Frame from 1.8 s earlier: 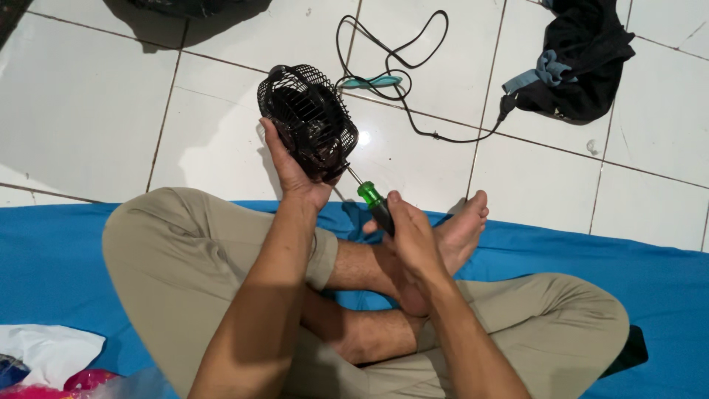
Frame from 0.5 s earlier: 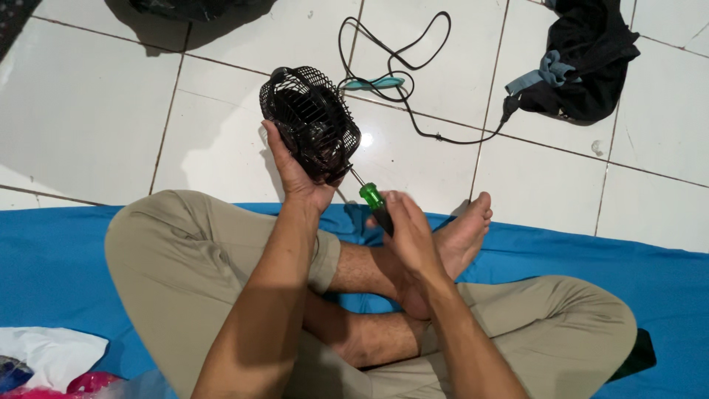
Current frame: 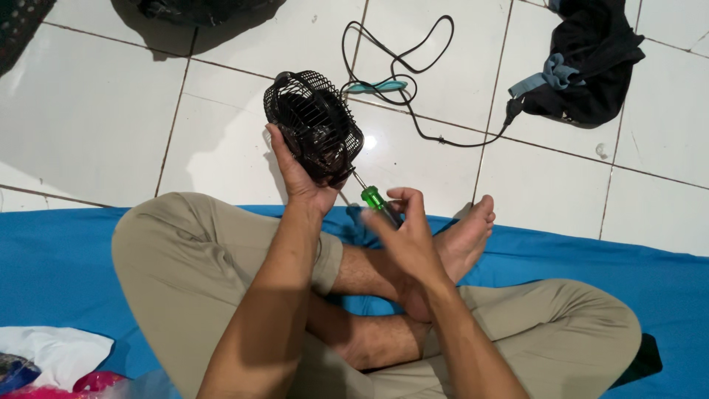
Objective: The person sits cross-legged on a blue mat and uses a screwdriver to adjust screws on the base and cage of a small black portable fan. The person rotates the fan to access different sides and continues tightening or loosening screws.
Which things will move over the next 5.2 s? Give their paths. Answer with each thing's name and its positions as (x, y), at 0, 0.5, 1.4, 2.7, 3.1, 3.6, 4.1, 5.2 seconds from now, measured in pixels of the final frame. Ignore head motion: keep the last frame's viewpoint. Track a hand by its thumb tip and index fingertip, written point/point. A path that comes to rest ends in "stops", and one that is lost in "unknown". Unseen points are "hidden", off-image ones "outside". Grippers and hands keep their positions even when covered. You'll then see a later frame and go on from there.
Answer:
right hand: (371, 212)/(390, 194) (368, 214)/(385, 201) (375, 215)/(388, 195) (375, 212)/(387, 191) (392, 199)/(382, 201) (380, 208)/(383, 193) (376, 214)/(385, 195) (387, 200)/(378, 192)

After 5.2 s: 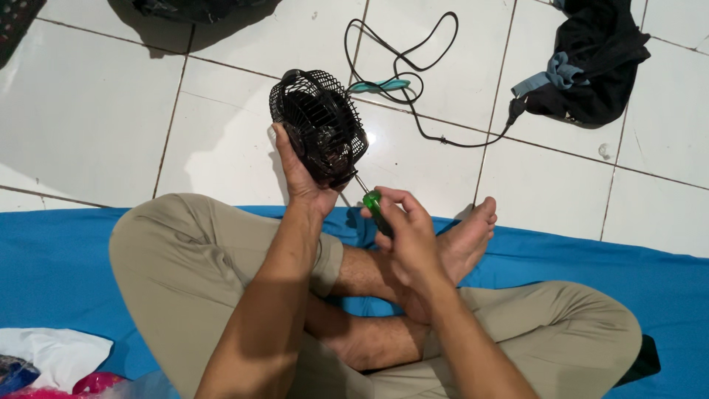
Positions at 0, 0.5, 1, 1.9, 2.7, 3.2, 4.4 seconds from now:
green and black screwdriver: (374, 204) (375, 203) (371, 204) (399, 199) (400, 203) (402, 204) (414, 194)
left hand: (271, 124)/(324, 110) (270, 127)/(322, 114) (272, 127)/(324, 116) (271, 125)/(325, 122) (273, 137)/(324, 134) (311, 129)/(297, 146) (306, 151)/(350, 55)
right hand: (386, 201)/(377, 192) (373, 210)/(378, 189) (376, 205)/(370, 188) (381, 201)/(399, 186) (362, 210)/(390, 178) (366, 207)/(396, 179) (394, 205)/(416, 176)

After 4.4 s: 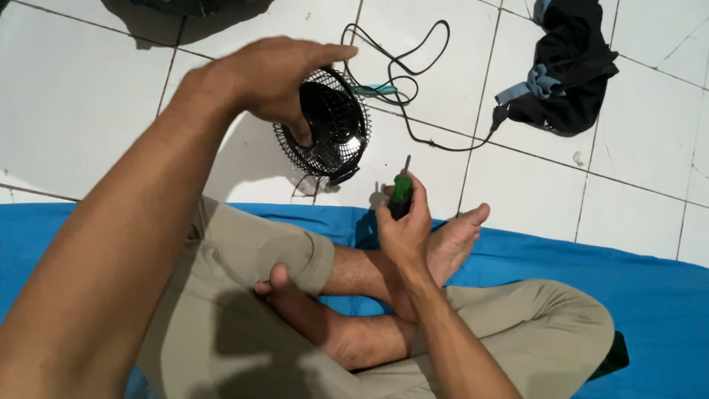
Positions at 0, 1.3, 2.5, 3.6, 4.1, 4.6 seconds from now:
small black portable fan: (323, 124) (335, 128) (346, 121) (345, 127) stops
green and black screwdriver: (402, 191) (406, 185) (392, 209) stops
left hand: (300, 144)/(345, 51) (348, 93)/(290, 122) (321, 104)/(338, 103) (327, 108)/(329, 98) (324, 109)/(320, 101) (324, 112)/(319, 102)
right hand: (383, 201)/(404, 173) (394, 193)/(414, 176) (386, 220)/(396, 202) (389, 220)/(401, 198) (380, 230)/(404, 203) (385, 231)/(410, 211)

